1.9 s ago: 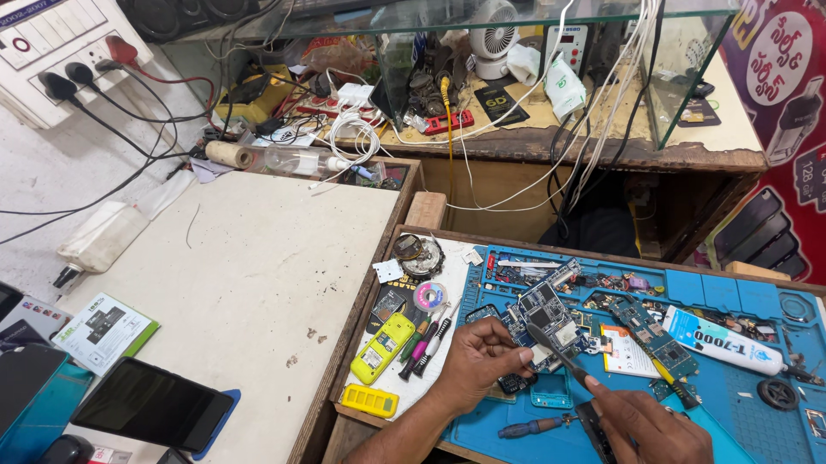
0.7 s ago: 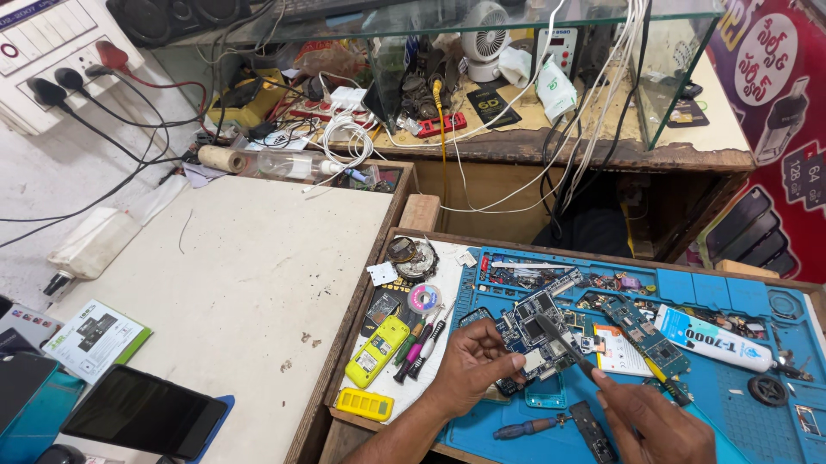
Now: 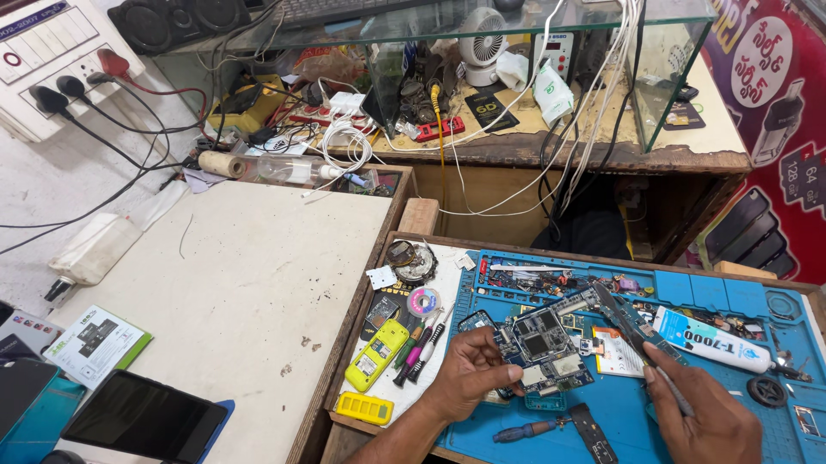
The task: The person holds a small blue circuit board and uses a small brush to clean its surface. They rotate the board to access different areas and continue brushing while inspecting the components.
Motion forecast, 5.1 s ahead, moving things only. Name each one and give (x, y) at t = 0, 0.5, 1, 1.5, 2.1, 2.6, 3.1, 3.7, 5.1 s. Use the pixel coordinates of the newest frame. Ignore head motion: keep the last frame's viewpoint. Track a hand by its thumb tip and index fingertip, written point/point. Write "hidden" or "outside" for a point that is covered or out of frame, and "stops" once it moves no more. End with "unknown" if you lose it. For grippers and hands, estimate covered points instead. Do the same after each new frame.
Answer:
small blue circuit board: (545, 345) (521, 311) (528, 323) (514, 317) (510, 305) (543, 339) (541, 336) (544, 345) (526, 317)
small dark-headed brush: (641, 344) (612, 362) (588, 368) (593, 365) (564, 385) (556, 401) (575, 387) (564, 385) (613, 354)
left hand: (515, 370)/(508, 360) (505, 341)/(501, 333) (513, 352)/(506, 347) (507, 350)/(498, 343) (488, 332)/(480, 326) (505, 340)/(503, 338) (503, 340)/(499, 341) (501, 337)/(504, 337) (486, 328)/(489, 327)
right hand: (650, 376)/(654, 350) (628, 396)/(627, 364) (606, 407)/(599, 373) (608, 401)/(603, 372) (581, 423)/(575, 385) (584, 434)/(570, 396) (603, 425)/(590, 388) (594, 423)/(581, 386) (626, 404)/(613, 381)

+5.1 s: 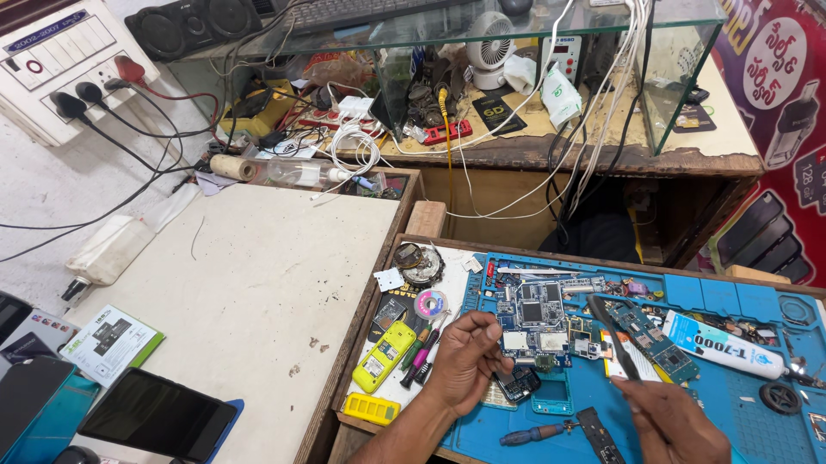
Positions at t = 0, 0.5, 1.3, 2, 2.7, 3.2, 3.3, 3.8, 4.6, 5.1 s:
small blue circuit board: (534, 316) (572, 365) (510, 327) (499, 327) (520, 348) (520, 352) (524, 353) (525, 357) (504, 347) (499, 337)
small dark-headed brush: (622, 354) (605, 367) (604, 352) (572, 365) (573, 364) (597, 355) (595, 356) (573, 364) (570, 374) (570, 374)
left hand: (494, 327)/(496, 326) (528, 369)/(531, 363) (477, 324)/(536, 320) (473, 331)/(523, 306) (494, 355)/(543, 332) (485, 351)/(549, 339) (493, 359)/(553, 339) (489, 362)/(540, 348) (480, 361)/(519, 309) (477, 350)/(508, 294)
right hand: (636, 405)/(622, 382) (613, 406)/(608, 392) (617, 411)/(612, 384) (592, 404)/(590, 372) (589, 404)/(589, 370) (609, 401)/(612, 365) (606, 400)/(611, 365) (590, 408)/(588, 368) (584, 420)/(584, 372) (585, 420)/(584, 374)

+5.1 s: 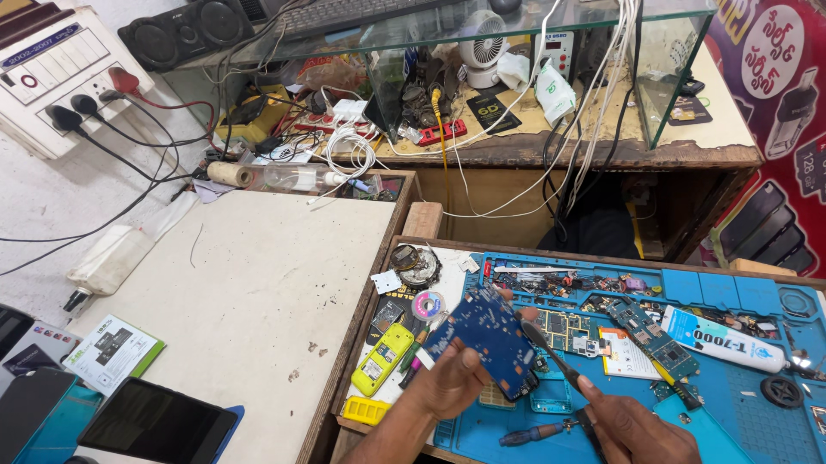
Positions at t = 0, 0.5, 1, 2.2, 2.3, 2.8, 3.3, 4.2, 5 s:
small blue circuit board: (493, 338) (543, 389) (494, 333) (524, 340) (514, 325) (508, 324) (488, 310) (539, 350) (565, 394)
small dark-headed brush: (569, 372) (573, 369) (570, 373) (580, 364) (562, 368) (582, 358) (570, 367) (617, 348) (595, 354)
left hand: (470, 352)/(503, 294) (520, 407)/(555, 361) (469, 329)/(506, 303) (504, 334)/(530, 346) (489, 323)/(519, 334) (481, 319)/(511, 329) (460, 306)/(489, 311) (519, 347)/(539, 347) (568, 437)/(561, 370)
right hand: (585, 418)/(582, 372) (591, 416)/(589, 370) (590, 417)/(591, 381) (597, 404)/(602, 372) (583, 411)/(585, 377) (602, 407)/(604, 371) (588, 410)/(592, 379) (620, 395)/(615, 376) (589, 408)/(593, 386)

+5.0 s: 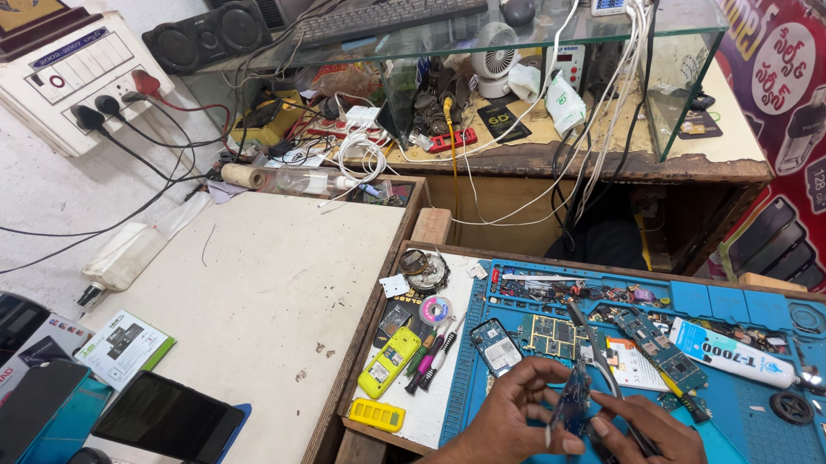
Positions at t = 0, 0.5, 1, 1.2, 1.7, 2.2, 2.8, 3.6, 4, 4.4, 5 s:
small blue circuit board: (572, 402) (564, 394) (580, 401) (599, 404) (556, 347) (529, 320) (548, 343) (539, 330) (550, 345) (552, 345) (531, 323)
small dark-headed brush: (601, 363) (602, 365) (609, 369) (637, 356) (629, 359) (609, 364) (567, 379) (561, 387) (586, 366) (593, 365) (580, 369)
left hand: (575, 444)/(568, 377) (580, 435)/(547, 342) (590, 451)/(562, 352) (573, 412)/(562, 366) (518, 348)/(525, 335) (492, 327)/(496, 313) (517, 343)/(518, 329) (505, 336)/(503, 326) (517, 351)/(514, 339) (517, 349)/(517, 338) (500, 333)/(499, 322)
right hand: (595, 417)/(599, 396) (610, 420)/(602, 404) (605, 421)/(615, 418) (641, 410)/(647, 393) (639, 404)/(626, 386) (625, 404)/(628, 370) (592, 419)/(585, 386) (586, 425)/(576, 387) (600, 406)/(599, 376) (610, 404)/(607, 376) (597, 412)/(595, 373)

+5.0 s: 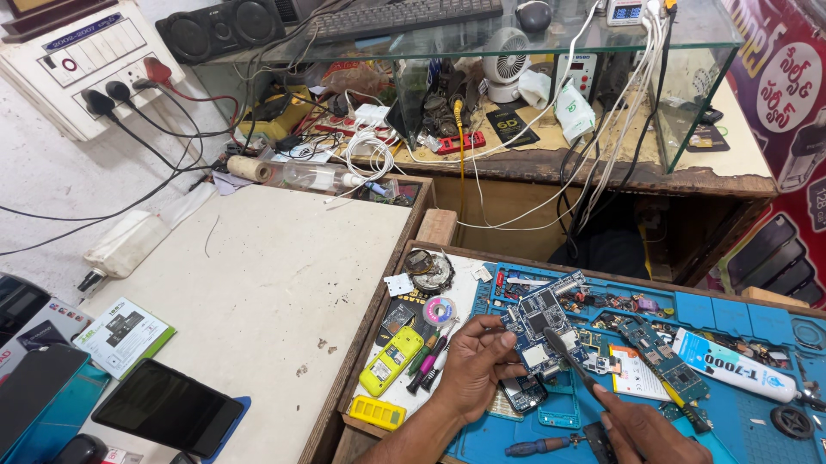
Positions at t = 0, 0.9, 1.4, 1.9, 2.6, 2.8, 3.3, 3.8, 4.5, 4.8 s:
small blue circuit board: (541, 327) (539, 326) (540, 326) (540, 327) (538, 326) (551, 342) (573, 376) (576, 377) (583, 374) (583, 374)
small dark-headed brush: (585, 376) (594, 375) (610, 367) (609, 368) (631, 365) (652, 361) (605, 381) (605, 378) (612, 369) (611, 369)
left hand: (509, 336)/(508, 325) (506, 333)/(505, 322) (505, 332)/(504, 323) (506, 333)/(505, 323) (503, 332)/(503, 322) (510, 340)/(514, 327) (534, 366)/(539, 353) (537, 368)/(541, 355) (542, 380)/(546, 357) (541, 380)/(545, 358)
right hand: (600, 420)/(601, 382) (611, 414)/(612, 383) (623, 415)/(619, 386) (628, 417)/(623, 391) (647, 411)/(639, 385) (649, 404)/(643, 383) (611, 420)/(606, 415) (615, 420)/(611, 416) (628, 414)/(625, 405) (629, 414)/(625, 405)

